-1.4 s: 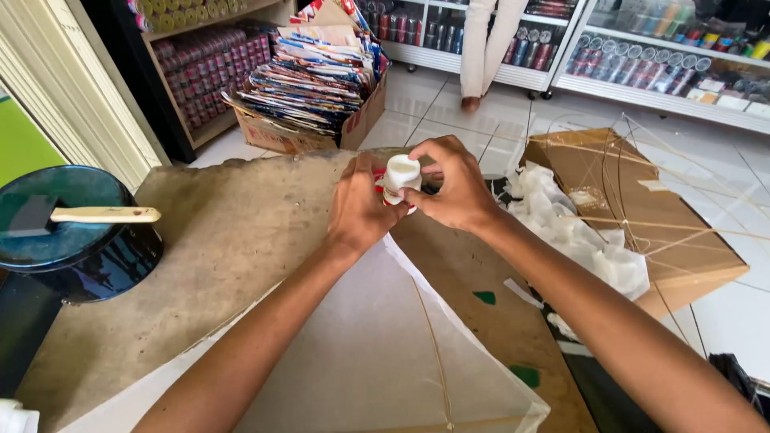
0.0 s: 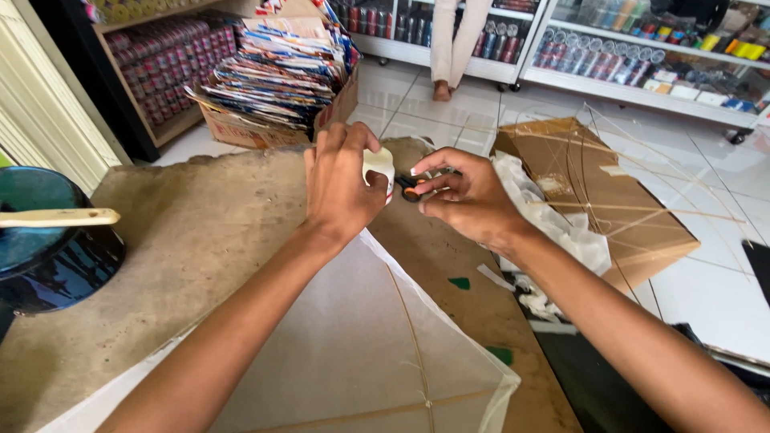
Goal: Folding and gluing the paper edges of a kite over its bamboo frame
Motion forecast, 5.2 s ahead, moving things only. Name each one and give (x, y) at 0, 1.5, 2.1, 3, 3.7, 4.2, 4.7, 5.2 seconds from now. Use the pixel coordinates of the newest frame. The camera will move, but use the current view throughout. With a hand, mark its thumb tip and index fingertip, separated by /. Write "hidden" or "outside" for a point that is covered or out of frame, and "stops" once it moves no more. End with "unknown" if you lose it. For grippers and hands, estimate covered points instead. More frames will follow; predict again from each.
white paper kite with bamboo frame: (337, 355) (302, 413) stops
left hand: (370, 178)/(371, 152) (433, 331)/(443, 326) (425, 322)/(445, 322) (426, 323)/(443, 325) (429, 323)/(442, 325) (430, 324)/(443, 323) (431, 325)/(443, 325) (425, 333)/(444, 317)
right hand: (422, 209)/(412, 169) (479, 369)/(466, 342) (470, 369)/(448, 335) (470, 368)/(448, 336) (470, 367)/(453, 334) (474, 370)/(469, 342) (474, 372)/(475, 352) (472, 366)/(451, 331)

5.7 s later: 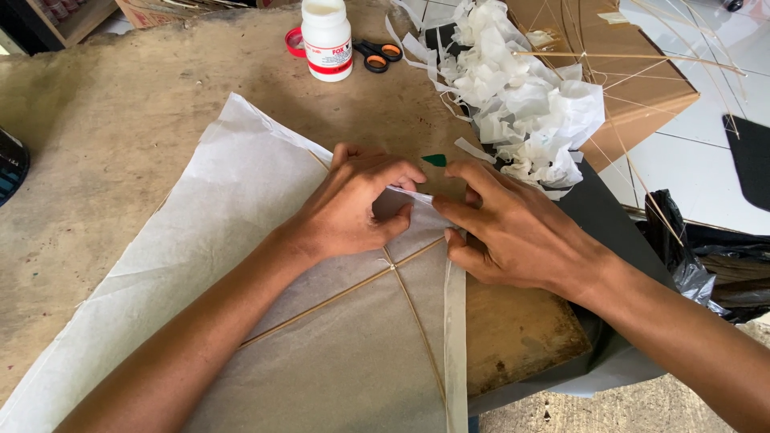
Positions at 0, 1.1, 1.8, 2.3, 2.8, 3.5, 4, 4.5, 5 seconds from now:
left hand: (401, 212)/(420, 186) (403, 211)/(421, 189) (406, 210)/(421, 196) (411, 205)/(422, 201) (410, 206)/(414, 204) (406, 208)/(407, 212) (406, 209)/(405, 215) (385, 212)/(418, 220) (387, 218)/(416, 219)
right hand: (454, 228)/(443, 208) (469, 235)/(479, 225) (457, 230)/(444, 194) (471, 227)/(456, 185) (469, 230)/(453, 187) (469, 231)/(445, 192) (468, 230)/(441, 197) (478, 240)/(440, 193) (469, 254)/(434, 193)

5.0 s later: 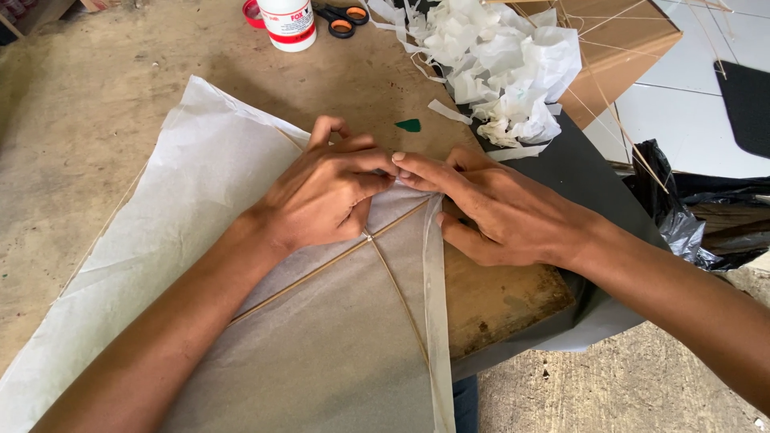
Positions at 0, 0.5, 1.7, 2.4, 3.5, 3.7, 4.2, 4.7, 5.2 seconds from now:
white paper kite with bamboo frame: (260, 289) (260, 291) (261, 303) (258, 312) stops
left hand: (360, 188)/(390, 188) (343, 190)/(375, 195) (321, 196)/(358, 159) (277, 165)/(269, 97) (263, 181)/(280, 144) (271, 178)/(294, 131) (274, 185)/(297, 136) (270, 188)/(296, 133) (281, 194)/(315, 142)
right hand: (446, 218)/(401, 155) (454, 222)/(411, 155) (442, 230)/(395, 169) (437, 233)/(394, 175) (432, 236)/(392, 178) stops

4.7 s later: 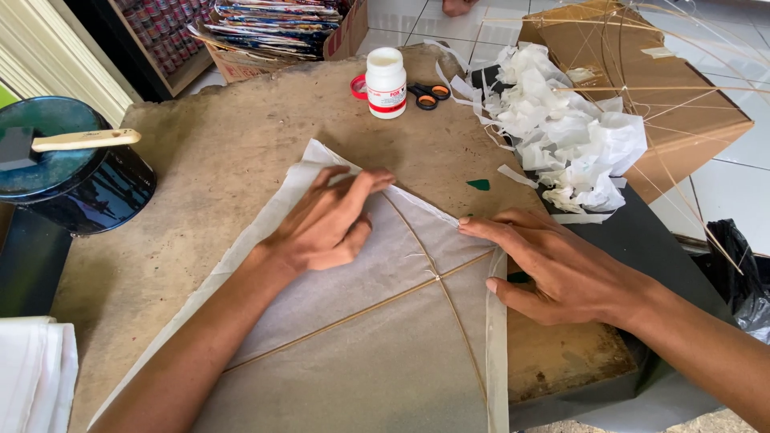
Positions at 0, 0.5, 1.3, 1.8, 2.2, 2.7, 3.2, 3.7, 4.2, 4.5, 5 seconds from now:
white paper kite with bamboo frame: (337, 327) (339, 329) (337, 330) (326, 322) (331, 313) (336, 302) (338, 304) (336, 296) (342, 300) stops
left hand: (359, 224)/(386, 183) (366, 230)/(400, 191) (367, 219)/(362, 175) (435, 255)/(440, 200) (426, 273)/(485, 230) (399, 250)/(384, 191) (375, 215)/(357, 172) (406, 194)/(408, 150) (398, 182)/(387, 150) (353, 170)/(322, 140) (350, 162)/(319, 140)
right hand: (492, 282)/(461, 226) (492, 282)/(463, 226) (494, 287)/(467, 231) (507, 220)/(519, 158) (475, 182)/(469, 118) (460, 202)/(448, 137) (466, 208)/(460, 138) (468, 202)/(460, 143) (456, 216)/(457, 153) (459, 220)/(457, 150) (452, 225)/(446, 175)

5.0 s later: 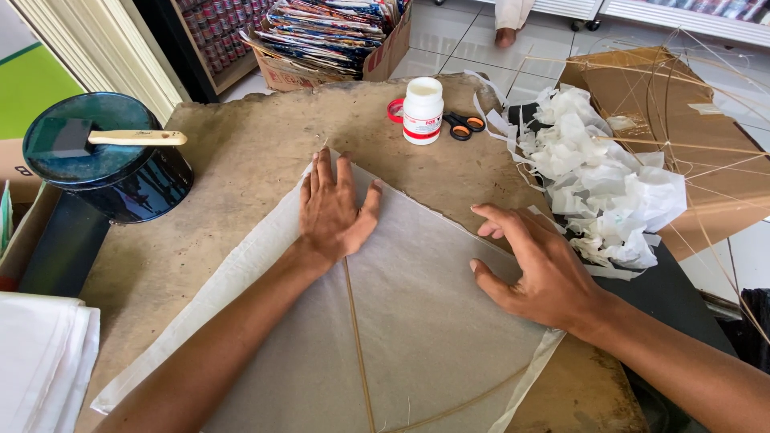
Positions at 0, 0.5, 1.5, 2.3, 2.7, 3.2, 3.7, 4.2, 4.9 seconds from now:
white glue jar with red label: (422, 112) (422, 112) (422, 112) (422, 110) (420, 108) (364, 124) (354, 142) (339, 142) (344, 150)
white paper kite with bamboo frame: (356, 325) (355, 319) (350, 311) (353, 304) (359, 288) (356, 303) (360, 310) stops
left hand: (379, 184)/(351, 159) (355, 191)/(338, 159) (375, 193)/(343, 154) (392, 181)/(367, 161) (403, 137)/(388, 116) (357, 198)/(347, 176) (381, 235)/(361, 214) stops
right hand: (474, 262)/(473, 212) (470, 262)/(470, 214) (468, 159)/(474, 95) (411, 131)/(458, 70) (417, 126)/(458, 64) (353, 148)/(396, 68) (348, 166)/(377, 85) (340, 165)/(359, 84) (350, 175)/(360, 95)

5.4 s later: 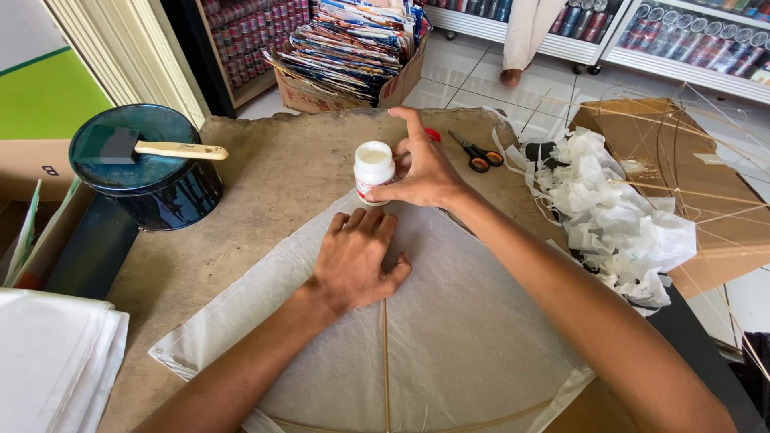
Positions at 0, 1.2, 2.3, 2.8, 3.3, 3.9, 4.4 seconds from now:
white paper kite with bamboo frame: (385, 333) (387, 335) (378, 338) (365, 327) stops
left hand: (401, 259)/(391, 232) (412, 289)/(404, 255) (457, 303)/(450, 245) outside/(555, 342) outside/(557, 330) (477, 304)/(469, 246) (448, 284)/(447, 214)
right hand: (373, 199)/(392, 118) (366, 189)/(374, 170) (442, 177)/(447, 146) (451, 175)/(458, 150) (442, 189)/(448, 162) (421, 190)/(417, 171) (412, 172)/(390, 169)

